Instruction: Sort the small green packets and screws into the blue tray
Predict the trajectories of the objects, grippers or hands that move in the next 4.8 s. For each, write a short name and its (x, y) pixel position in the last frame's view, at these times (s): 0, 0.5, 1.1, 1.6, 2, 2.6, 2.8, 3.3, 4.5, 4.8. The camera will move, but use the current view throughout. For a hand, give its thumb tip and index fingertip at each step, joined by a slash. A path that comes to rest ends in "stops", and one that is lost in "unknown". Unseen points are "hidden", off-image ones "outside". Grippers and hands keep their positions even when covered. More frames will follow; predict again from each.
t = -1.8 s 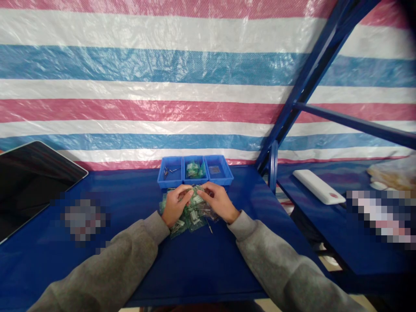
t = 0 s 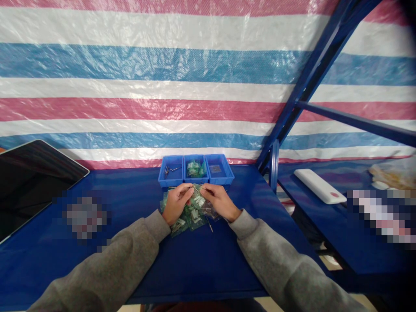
left hand: (194, 191)/(195, 188) (196, 195)/(196, 193) (192, 190)/(191, 199) (195, 193)/(197, 195) (198, 195)/(197, 195) (196, 195)/(196, 197) (194, 193)/(196, 195) (195, 192)/(195, 191) (198, 198)/(194, 186) (196, 195)/(193, 182)
right hand: (201, 191)/(202, 199) (201, 191)/(201, 196) (200, 191)/(201, 196) (203, 187)/(202, 191) (203, 186)/(201, 191) (200, 192)/(200, 194) (199, 193)/(200, 195) (197, 197)/(199, 201) (201, 192)/(201, 191) (202, 190)/(199, 192)

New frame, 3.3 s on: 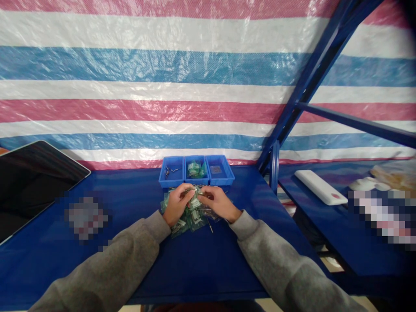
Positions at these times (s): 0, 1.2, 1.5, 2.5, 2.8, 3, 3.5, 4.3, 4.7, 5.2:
left hand: (195, 192)/(195, 192) (199, 199)/(195, 187) (197, 196)/(193, 183) (197, 194)/(197, 190) (195, 193)/(196, 194) (195, 193)/(196, 191) (197, 196)/(198, 193) (197, 194)/(196, 194) stops
right hand: (197, 198)/(200, 202) (202, 193)/(201, 191) (202, 191)/(199, 192) (202, 190)/(200, 193) (202, 192)/(201, 194) (200, 195)/(199, 195) (201, 194)/(201, 197) (203, 189)/(203, 193) (201, 191)/(201, 195) (200, 193)/(199, 192)

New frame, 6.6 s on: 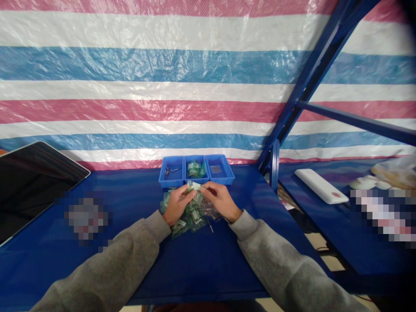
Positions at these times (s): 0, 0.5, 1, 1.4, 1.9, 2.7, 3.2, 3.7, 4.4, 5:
small green packet: (194, 186) (196, 188) (195, 187) (195, 187) (197, 172) hidden hidden hidden hidden hidden
left hand: (197, 193)/(198, 194) (198, 195)/(200, 194) (196, 193)/(197, 190) (195, 192)/(194, 194) (184, 186)/(184, 181) (192, 189)/(194, 184) (194, 192)/(195, 191) (193, 191)/(194, 190) (193, 191)/(194, 191) (198, 196)/(198, 194)
right hand: (201, 190)/(203, 196) (202, 192)/(205, 198) (202, 190)/(202, 194) (200, 192)/(200, 195) (205, 181)/(205, 175) (206, 184)/(203, 187) (201, 191)/(201, 193) (200, 192)/(201, 197) (202, 189)/(201, 193) (202, 190)/(203, 194)

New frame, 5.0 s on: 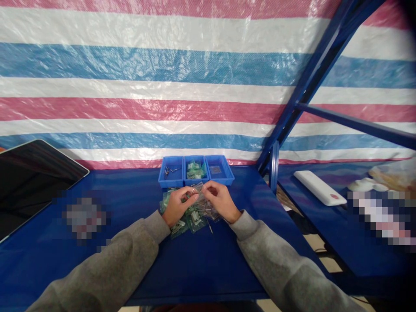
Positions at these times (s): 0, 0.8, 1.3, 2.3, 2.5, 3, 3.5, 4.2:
left hand: (198, 196)/(198, 194) (197, 195)/(197, 194) (195, 193)/(195, 195) (195, 192)/(195, 196) (193, 191)/(193, 195) (191, 190)/(192, 190) (195, 192)/(194, 194) (196, 193)/(197, 195)

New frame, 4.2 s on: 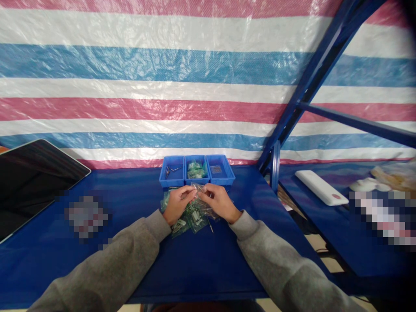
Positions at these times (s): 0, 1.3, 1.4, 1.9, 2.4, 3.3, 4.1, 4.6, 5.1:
small clear plastic packet: (199, 190) (200, 190) (199, 190) (199, 190) (198, 189) (197, 190) (218, 165) (217, 169) (217, 169)
right hand: (199, 194)/(204, 200) (202, 194)/(203, 198) (202, 193)/(203, 197) (201, 192)/(204, 196) (201, 192)/(201, 193) (201, 193)/(201, 195) (221, 173)/(223, 167) (212, 197)/(211, 196) (209, 198)/(210, 198)

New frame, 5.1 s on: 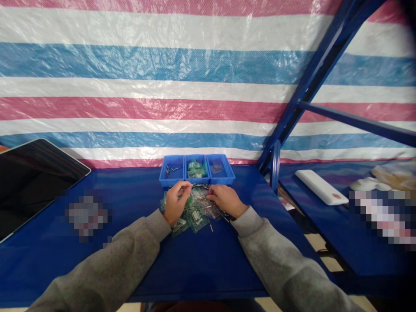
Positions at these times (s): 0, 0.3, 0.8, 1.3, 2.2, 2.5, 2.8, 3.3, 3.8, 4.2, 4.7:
small clear plastic packet: hidden hidden hidden (203, 206) (202, 199) (202, 195) (200, 195) stops
left hand: (191, 190)/(192, 188) (191, 190)/(193, 188) (196, 192)/(198, 185) (190, 186)/(193, 184) (190, 187)/(193, 184) (197, 194)/(199, 188) (196, 193)/(198, 191) (191, 190)/(192, 200) (193, 191)/(194, 190) (195, 193)/(195, 192) (193, 190)/(193, 189)
right hand: (209, 197)/(211, 197) (208, 196)/(208, 196) (207, 189)/(206, 190) (198, 213)/(197, 210) (201, 200)/(200, 201) (206, 187)/(206, 188) (204, 189)/(204, 191) (202, 191)/(201, 194) (202, 192)/(202, 190) (204, 190)/(203, 195) (206, 187)/(202, 190)

